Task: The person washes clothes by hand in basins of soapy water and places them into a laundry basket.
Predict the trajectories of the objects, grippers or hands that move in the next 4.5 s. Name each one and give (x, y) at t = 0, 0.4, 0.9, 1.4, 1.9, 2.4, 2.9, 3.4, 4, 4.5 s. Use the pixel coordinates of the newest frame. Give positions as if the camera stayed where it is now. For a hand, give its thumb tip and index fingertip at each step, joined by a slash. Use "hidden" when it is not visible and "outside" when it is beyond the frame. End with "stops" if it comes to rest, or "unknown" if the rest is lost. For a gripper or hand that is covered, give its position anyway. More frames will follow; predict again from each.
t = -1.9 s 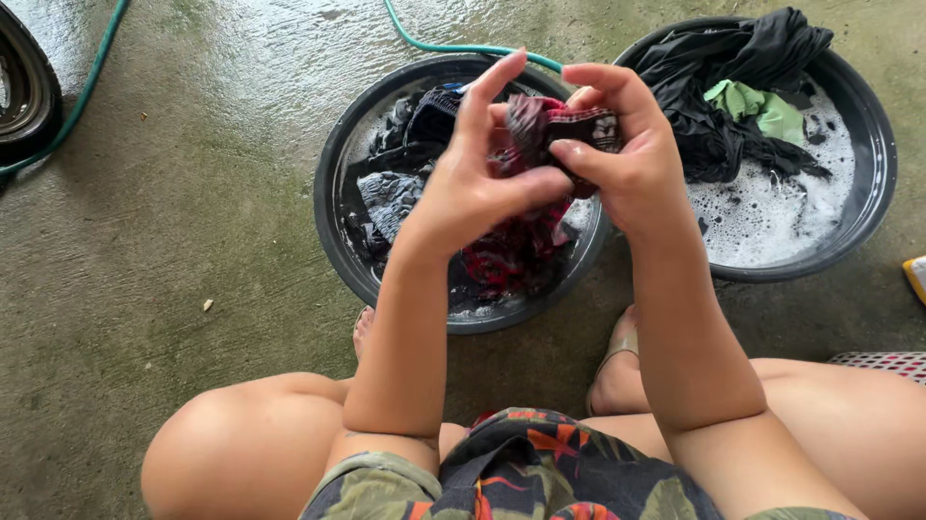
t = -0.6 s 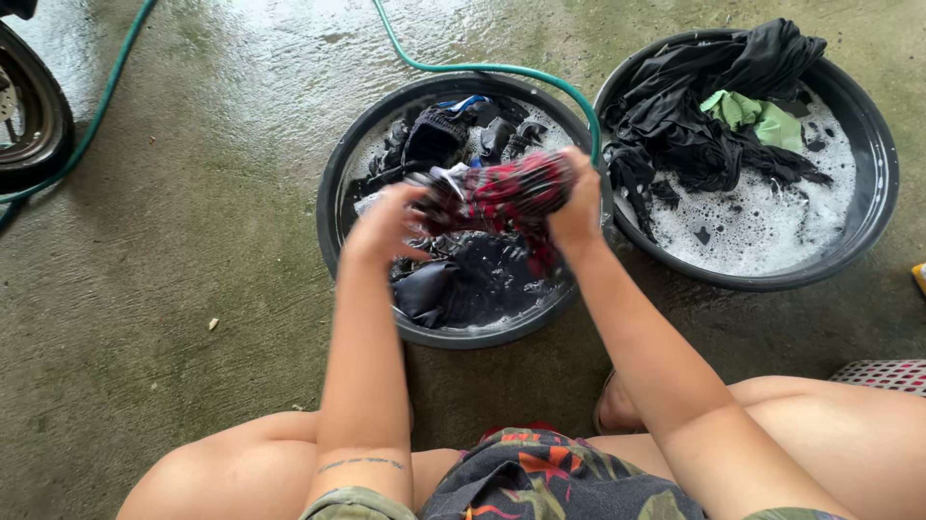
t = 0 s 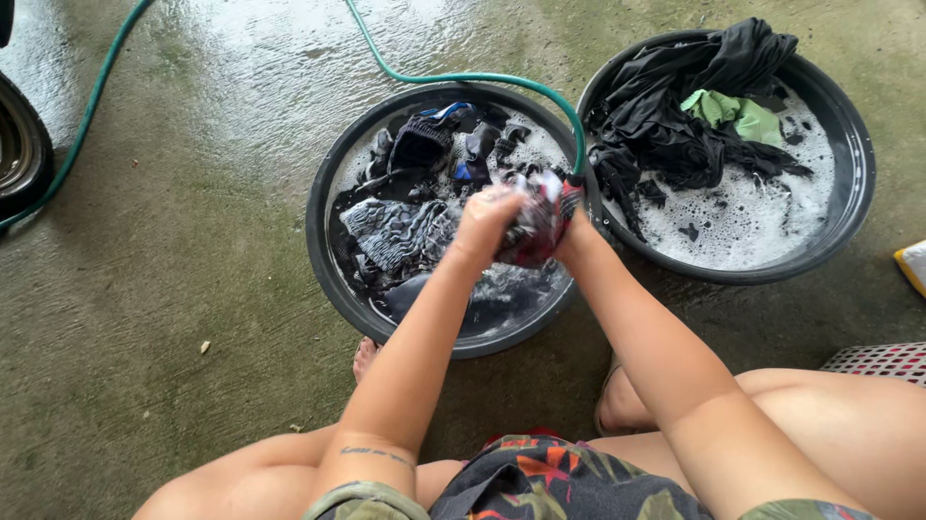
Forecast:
red and black plaid garment: (535, 224) (512, 264) (648, 187) outside outside hidden hidden hidden hidden hidden
gray patterned garment: (398, 234) (398, 234) (398, 234) (398, 234) (398, 234) (398, 234) (398, 234) (415, 244) (444, 263) (462, 268)
left hand: (518, 196)/(523, 197) (562, 294)/(551, 287) (627, 156)/(621, 167) outside outside (468, 224)/(460, 232) (471, 326)/(462, 307) (431, 269)/(407, 266) (470, 314)/(465, 315) (465, 305)/(445, 298)
right hand: (519, 212)/(520, 200) (494, 247)/(493, 244) (660, 187)/(648, 192) outside outside (518, 224)/(514, 228) (503, 265)/(489, 237) (499, 279)/(494, 273) (454, 281)/(463, 272) (491, 295)/(514, 265)

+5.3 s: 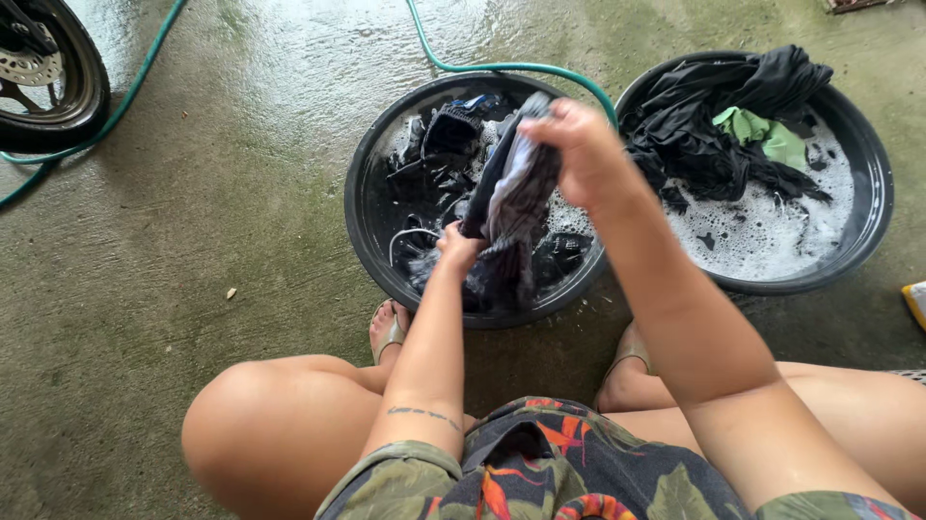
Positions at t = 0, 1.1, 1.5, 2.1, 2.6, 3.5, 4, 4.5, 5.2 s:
gray patterned garment: (514, 195) (503, 241) (502, 200) (502, 159) (502, 250) (499, 131) (560, 141) (610, 165) (640, 170)
left hand: (485, 230)/(465, 222) (480, 279)/(479, 270) (464, 221)/(480, 214) (512, 173)/(494, 152) (501, 267)/(486, 256) (448, 148)/(475, 174) (506, 105)/(528, 111) (634, 198)/(608, 176) (608, 105)/(623, 128)
right hand: (525, 124)/(526, 113) (528, 267)/(525, 255) (531, 199)/(527, 199) (524, 178)/(526, 153) (509, 275)/(507, 269) (495, 119)/(512, 102) (618, 83)/(609, 73) (539, 130)/(538, 143) (678, 159)/(657, 169)

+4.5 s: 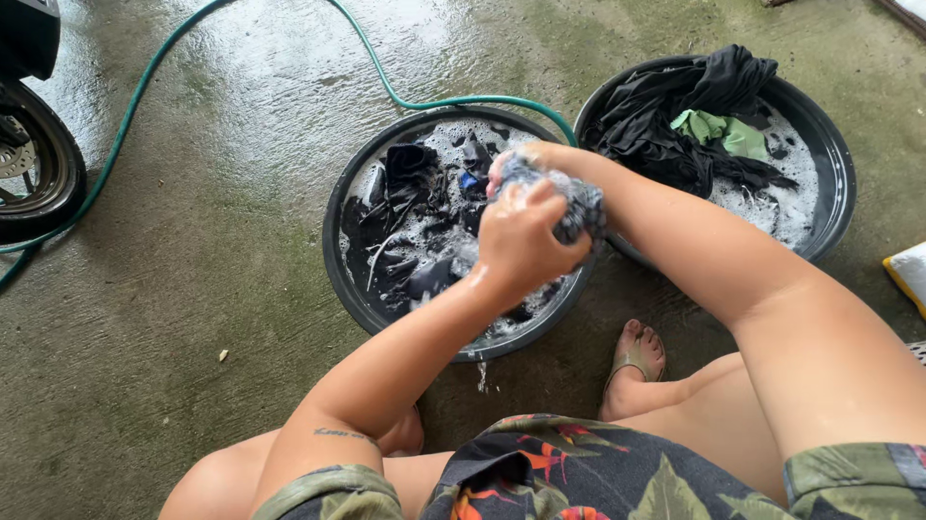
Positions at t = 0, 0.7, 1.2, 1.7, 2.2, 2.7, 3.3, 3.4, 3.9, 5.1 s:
gray patterned garment: (557, 202) (592, 196) outside outside hidden hidden hidden hidden hidden hidden
black garment: hidden hidden hidden hidden hidden (475, 305) (495, 263) (506, 248) (494, 268) (505, 210)
left hand: (585, 232)/(557, 214) (553, 139)/(573, 157) outside outside (548, 190)/(551, 197) (467, 327)/(450, 313) (484, 263)/(482, 240) (481, 262)/(481, 244) (488, 294)/(488, 291) (460, 200)/(496, 191)
right hand: (495, 168)/(496, 180) (634, 176)/(616, 188) outside outside (579, 208)/(570, 208) (510, 332)/(516, 313) (489, 243)/(488, 224) (499, 232)/(498, 214) (522, 286)/(519, 265) (532, 174)/(526, 157)

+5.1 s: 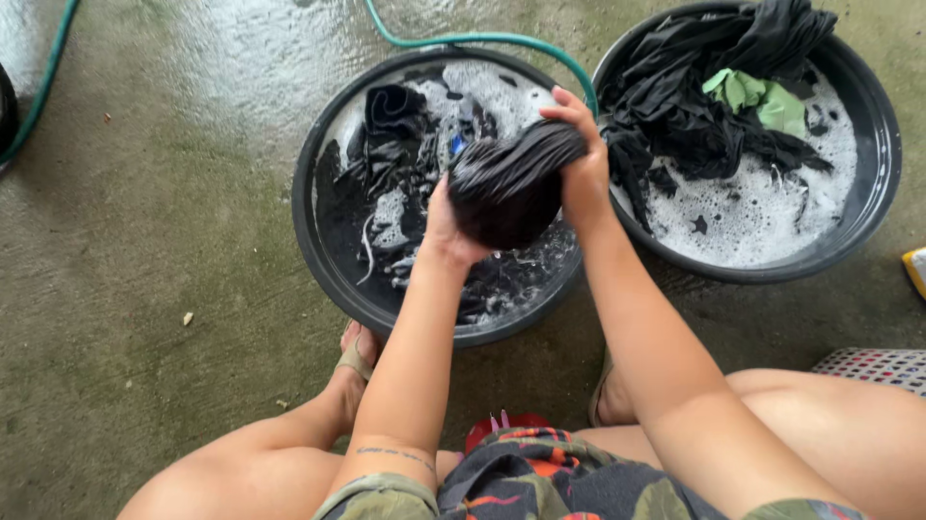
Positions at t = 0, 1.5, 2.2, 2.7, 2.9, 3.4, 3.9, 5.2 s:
black garment: (514, 185) (432, 249) (542, 254) (483, 245) (488, 293) (547, 209) (486, 210) (653, 192)
left hand: (459, 166)/(505, 158) (376, 160)/(447, 167) (537, 238)/(529, 247) (474, 268)/(445, 254) (467, 273)/(450, 270) (514, 186)/(530, 189) (430, 156)/(503, 156) (614, 143)/(607, 147)
right hand: (554, 144)/(547, 120) (448, 271)/(430, 250) (505, 212)/(496, 218) (527, 239)/(512, 241) (519, 259)/(507, 262) (605, 173)/(544, 166) (496, 194)/(509, 136) (675, 123)/(657, 143)

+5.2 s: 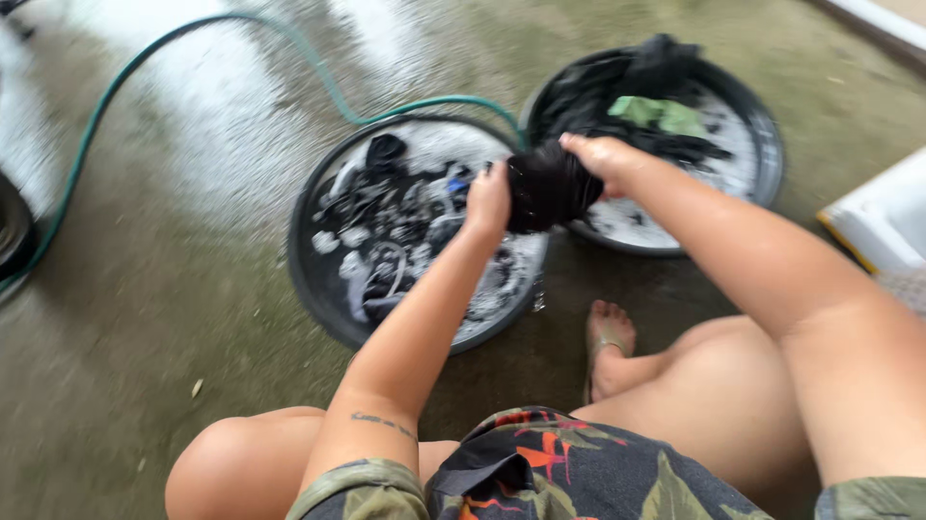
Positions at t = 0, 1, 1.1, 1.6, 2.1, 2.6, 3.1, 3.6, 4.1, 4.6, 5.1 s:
black garment: (550, 188) outside outside hidden hidden hidden hidden hidden hidden hidden hidden
black garment: hidden hidden hidden (451, 251) (464, 267) (458, 262) (462, 252) (476, 239) (457, 245) (460, 262) (474, 300)
left hand: (515, 160)/(515, 166) (829, 173)/(831, 161) (751, 157)/(756, 147) (420, 269)/(421, 272) (451, 296)/(452, 291) (444, 259)/(437, 249) (436, 232)/(436, 238) (450, 228)/(451, 239) (408, 232)/(415, 235) (441, 287)/(434, 267) (465, 311)/(447, 289)
right hand: (564, 140)/(560, 160) outside/(903, 180) (862, 134)/(828, 152) (493, 230)/(491, 233) (481, 289)/(478, 286) (454, 230)/(457, 222) (490, 194)/(484, 185) (470, 208)/(484, 189) (498, 229)/(501, 221) (497, 278)/(484, 244) (495, 305)/(493, 289)

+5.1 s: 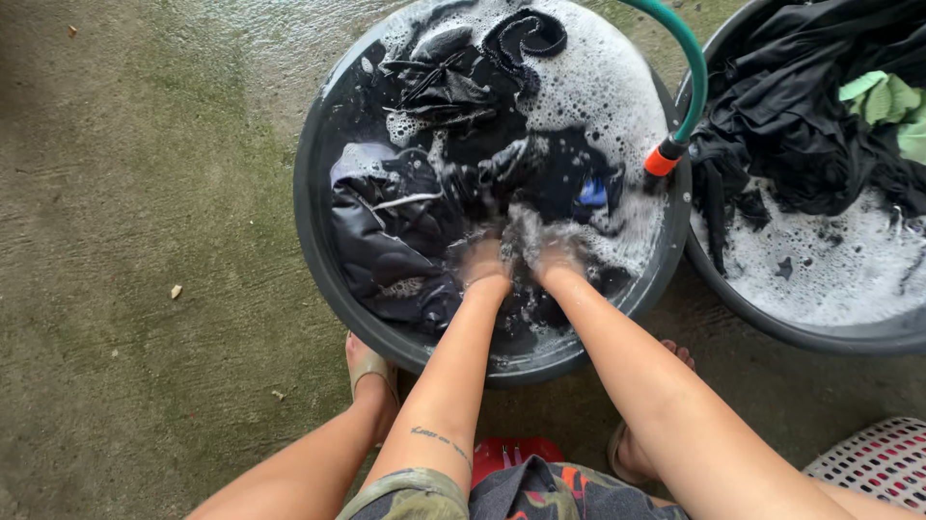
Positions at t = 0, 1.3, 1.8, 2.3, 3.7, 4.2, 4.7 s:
black garment: (518, 253) (523, 240) (515, 256) (567, 194) (616, 231) (639, 238) (595, 276)
left hand: (506, 272)/(491, 233) (481, 242)/(466, 208) (489, 253)/(486, 225) (558, 139)/(565, 142) (517, 220)/(602, 224) (676, 256)/(653, 247) (664, 378)/(644, 363)
right hand: (539, 260)/(542, 238) (575, 240)/(576, 195) (539, 255)/(542, 240) (556, 264)/(603, 160) (698, 171)/(683, 142) (651, 139)/(623, 146) (531, 212)/(539, 207)

